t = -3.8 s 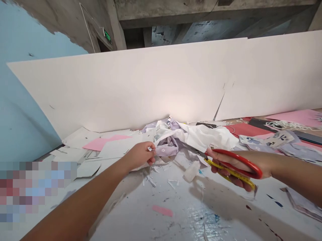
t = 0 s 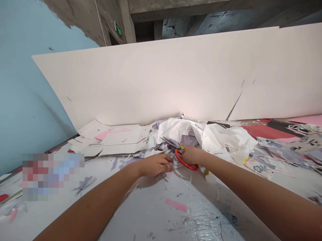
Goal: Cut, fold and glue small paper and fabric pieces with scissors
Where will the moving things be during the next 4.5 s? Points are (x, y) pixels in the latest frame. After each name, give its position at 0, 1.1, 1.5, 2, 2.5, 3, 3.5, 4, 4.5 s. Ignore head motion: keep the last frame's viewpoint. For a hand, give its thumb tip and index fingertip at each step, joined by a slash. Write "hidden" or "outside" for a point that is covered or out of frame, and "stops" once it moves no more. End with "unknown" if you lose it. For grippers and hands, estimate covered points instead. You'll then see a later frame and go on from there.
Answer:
red and yellow scissors: hidden (186, 150) (188, 151) (190, 153) (215, 154) (230, 187) (220, 185) stops
lilac patterned fabric: (179, 149) (174, 152) (176, 153) (177, 156) (180, 151) stops
left hand: (170, 167)/(173, 173) (168, 174)/(176, 172) (171, 167)/(176, 168) (170, 176)/(178, 165) (169, 174)/(182, 167) (171, 175)/(184, 169) stops

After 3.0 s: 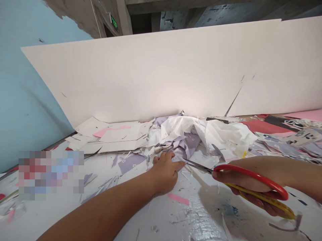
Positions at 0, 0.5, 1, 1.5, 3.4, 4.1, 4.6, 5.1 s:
red and yellow scissors: (234, 180) (223, 178) (222, 178) (222, 179) (221, 179) (220, 175) (217, 175) (214, 175)
right hand: (213, 170)/(240, 194) (204, 168)/(228, 192) (204, 168)/(224, 190) (203, 168)/(227, 193) (205, 167)/(223, 191) (201, 156)/(216, 187) (199, 157)/(217, 189) (197, 161)/(212, 187)

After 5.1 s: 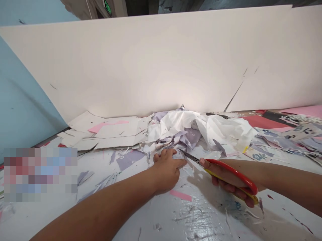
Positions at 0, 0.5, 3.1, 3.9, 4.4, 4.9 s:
red and yellow scissors: (219, 171) (220, 170) (226, 161) (219, 153) (214, 148) (193, 143)
left hand: (174, 168)/(189, 164) (173, 168)/(187, 165) (170, 147)/(170, 152) (172, 146)/(174, 151) (172, 146)/(175, 150) (152, 157)/(162, 151)
right hand: (200, 157)/(216, 184) (201, 156)/(218, 182) (231, 179)/(225, 158) (225, 168)/(215, 149) (222, 160)/(212, 146) unknown

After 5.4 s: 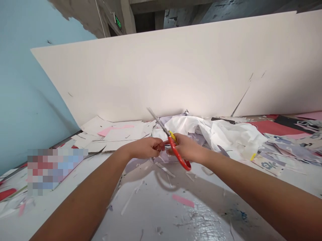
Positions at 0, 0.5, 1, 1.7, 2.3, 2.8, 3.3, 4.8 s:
red and yellow scissors: (173, 142) (177, 137) (179, 136) (185, 129) (186, 129) (189, 126) (228, 131) (208, 140)
lilac patterned fabric: (169, 146) (168, 140) (166, 135) (175, 143) (173, 143) (176, 142) (175, 146) (178, 147)
left hand: (157, 154)/(162, 153) (162, 153)/(164, 145) (159, 135)/(158, 138) (172, 139)/(171, 138) (170, 142)/(172, 138) (170, 136)/(171, 135) (173, 141)/(173, 142) (176, 142)/(176, 142)
right hand: (170, 153)/(173, 146) (172, 147)/(176, 141) (168, 141)/(176, 138) (174, 141)/(184, 136) (177, 139)/(183, 135) (179, 133)/(190, 132) (219, 134)/(233, 135) (207, 147)/(202, 138)

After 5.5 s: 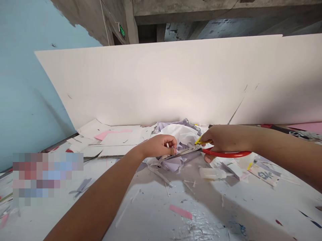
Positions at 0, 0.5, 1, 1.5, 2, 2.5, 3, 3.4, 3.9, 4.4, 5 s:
red and yellow scissors: (206, 149) (205, 150) (205, 150) (206, 153) (204, 154) (202, 154) (203, 157) (211, 147) (217, 144) (228, 147) (224, 150)
lilac patterned fabric: (177, 154) (177, 155) (177, 155) (176, 155) (177, 155) (176, 156) (176, 155) (176, 148) (181, 146) (177, 141) (170, 144)
left hand: (175, 152)/(174, 151) (176, 152)/(175, 152) (176, 151)/(174, 151) (176, 151)/(174, 151) (176, 151)/(173, 151) (177, 149)/(174, 151) (178, 151)/(174, 151) (161, 140)/(162, 138) (177, 151)/(175, 147) (171, 137)/(175, 136) (161, 142)/(163, 143)
right hand: (206, 158)/(203, 148) (206, 161)/(212, 154) (207, 160)/(213, 156) (204, 163)/(215, 157) (199, 165)/(209, 156) (197, 162)/(211, 159) (195, 165)/(215, 164) (206, 152)/(219, 156) (214, 149)/(228, 149) (225, 151)/(238, 153) (213, 154)/(225, 165)

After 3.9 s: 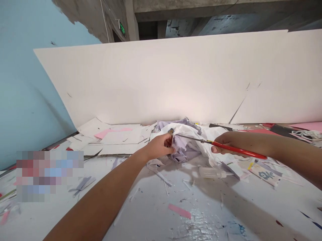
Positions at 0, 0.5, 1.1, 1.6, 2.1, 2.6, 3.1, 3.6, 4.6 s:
red and yellow scissors: (217, 144) (228, 146) (224, 150) (179, 143) (189, 143) (190, 144) (188, 148) (206, 141) (208, 159)
lilac patterned fabric: (180, 145) (177, 141) (169, 143) (165, 151) (175, 152) (172, 155) (171, 156) (170, 156) (167, 157)
left hand: (176, 151)/(175, 146) (170, 136)/(175, 136) (160, 141)/(162, 142) (153, 154)/(154, 153) (169, 154)/(177, 143) (166, 150)/(166, 153) (164, 147)/(166, 151) (163, 149)/(164, 153) (164, 153)/(162, 156)
right hand: (214, 149)/(229, 149) (225, 151)/(239, 153) (212, 155)/(225, 165) (169, 156)/(176, 152) (182, 157)/(185, 150) (183, 158)/(185, 149) (184, 160)/(186, 156) (200, 154)/(212, 147) (209, 170)/(219, 169)

